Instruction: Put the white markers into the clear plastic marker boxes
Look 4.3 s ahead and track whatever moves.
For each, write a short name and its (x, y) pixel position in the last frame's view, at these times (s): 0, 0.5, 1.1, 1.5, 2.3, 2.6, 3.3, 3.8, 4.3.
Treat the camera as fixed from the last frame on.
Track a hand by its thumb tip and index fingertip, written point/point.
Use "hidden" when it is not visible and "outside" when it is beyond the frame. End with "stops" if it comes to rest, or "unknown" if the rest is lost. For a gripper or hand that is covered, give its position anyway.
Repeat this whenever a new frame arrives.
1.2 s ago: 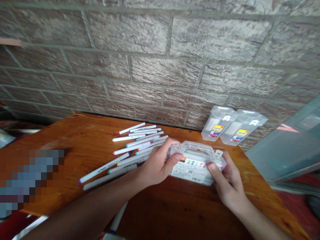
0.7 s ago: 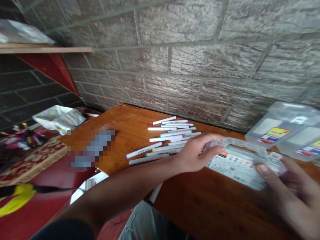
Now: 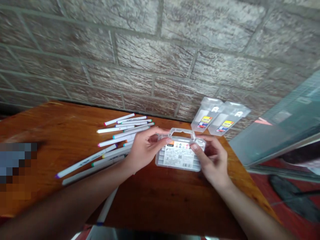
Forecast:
flat clear marker case with handle: (180, 152) (183, 152) (182, 150) (185, 141) (168, 134) (174, 136) (168, 147) (172, 145) (172, 141)
left hand: (172, 141)/(170, 134) (174, 142)/(172, 133) (173, 140)/(172, 131) (171, 134)/(163, 119) (160, 137)/(175, 124) (150, 119)/(169, 131) (154, 137)/(165, 140) (152, 130)/(166, 134) (160, 139)/(160, 126)
right hand: (192, 144)/(195, 139) (196, 142)/(199, 138) (195, 142)/(201, 133) (188, 146)/(192, 140) (185, 126)/(186, 109) (185, 136)/(191, 128) (185, 142)/(173, 142) (190, 139)/(179, 139) (199, 133)/(193, 129)

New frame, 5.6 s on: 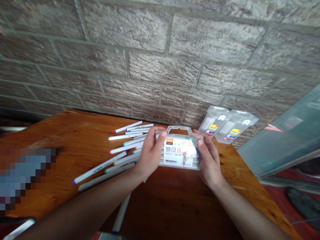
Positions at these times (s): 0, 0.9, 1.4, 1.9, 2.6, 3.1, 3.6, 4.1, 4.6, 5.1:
flat clear marker case with handle: (178, 151) (183, 143) (182, 144) (180, 151) (179, 141) (178, 132) (176, 136) (177, 137) stops
left hand: (165, 131)/(165, 133) (167, 133)/(172, 130) (165, 131)/(172, 132) (164, 130)/(168, 141) (168, 132)/(168, 128) (164, 141)/(167, 118) (163, 131)/(164, 117) (163, 129)/(167, 124) (163, 126)/(166, 129) (163, 126)/(167, 129)
right hand: (198, 140)/(193, 134) (203, 135)/(195, 135) (206, 136)/(195, 136) (201, 139)/(192, 140) (194, 137)/(192, 128) (195, 145)/(194, 125) (193, 144)/(192, 126) (191, 139)/(189, 131) (190, 140)/(187, 134) (190, 139)/(187, 133)

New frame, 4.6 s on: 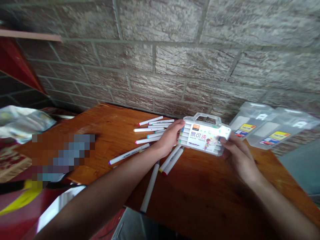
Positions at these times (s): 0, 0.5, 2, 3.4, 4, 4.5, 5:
left hand: (189, 121)/(190, 126) (189, 122)/(191, 126) (194, 125)/(194, 130) (191, 123)/(194, 120) (190, 127)/(191, 123) (190, 126)/(190, 125) (193, 127)/(191, 119)
right hand: (219, 139)/(215, 133) (219, 138)/(214, 132) (94, 151)/(90, 138) (228, 139)/(217, 141) (225, 138)/(215, 133) (225, 136)/(214, 137) (224, 137)/(218, 126)

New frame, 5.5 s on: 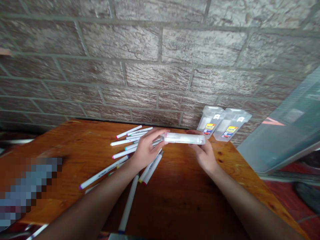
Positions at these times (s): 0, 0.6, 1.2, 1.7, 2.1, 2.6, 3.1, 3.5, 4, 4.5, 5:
flat clear marker case with handle: (185, 139) (183, 141) (180, 140) (176, 135) (179, 137) (175, 136) (166, 138) (172, 137) (174, 141) stops
left hand: (166, 141)/(169, 132) (163, 139)/(170, 135) (165, 142)/(166, 134) (166, 136)/(163, 124) (171, 140)/(170, 124) (165, 131)/(166, 126) (154, 133)/(159, 132) (159, 136)/(165, 135) stops
right hand: (190, 142)/(187, 132) (193, 146)/(190, 132) (190, 142)/(189, 133) (185, 141)/(185, 138) (187, 139)/(186, 143) (184, 139)/(184, 141) (187, 148)/(182, 129) (191, 138)/(185, 127) (191, 135)/(186, 131) stops

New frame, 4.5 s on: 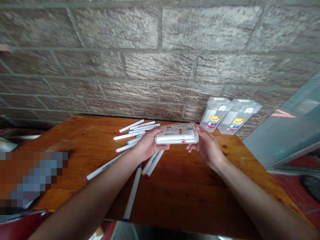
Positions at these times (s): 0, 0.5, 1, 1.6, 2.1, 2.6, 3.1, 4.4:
left hand: (164, 129)/(168, 129) (163, 129)/(168, 129) (163, 129)/(168, 128) (163, 129)/(168, 128) (163, 129)/(168, 128) (163, 129)/(167, 129) (164, 129)/(167, 129) (172, 131)/(169, 126)
right hand: (194, 128)/(188, 124) (194, 128)/(189, 124) (194, 129)/(189, 124) (194, 129)/(188, 124) (194, 129)/(188, 124) (194, 129)/(188, 124) (194, 129)/(188, 124) (188, 134)/(187, 130)

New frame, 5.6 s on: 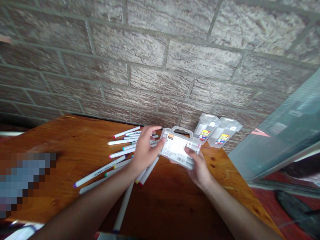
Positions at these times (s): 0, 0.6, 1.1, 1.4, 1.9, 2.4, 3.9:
left hand: (165, 138)/(163, 128) (171, 143)/(171, 138) (170, 142)/(171, 136) (168, 139)/(169, 138) (165, 139)/(167, 140) (164, 141)/(168, 134) (164, 142)/(169, 138)
right hand: (184, 148)/(181, 143) (191, 142)/(184, 142) (192, 142)/(187, 141) (191, 144)/(187, 143) (192, 144)/(187, 137) (193, 143)/(189, 140) (193, 143)/(188, 142)

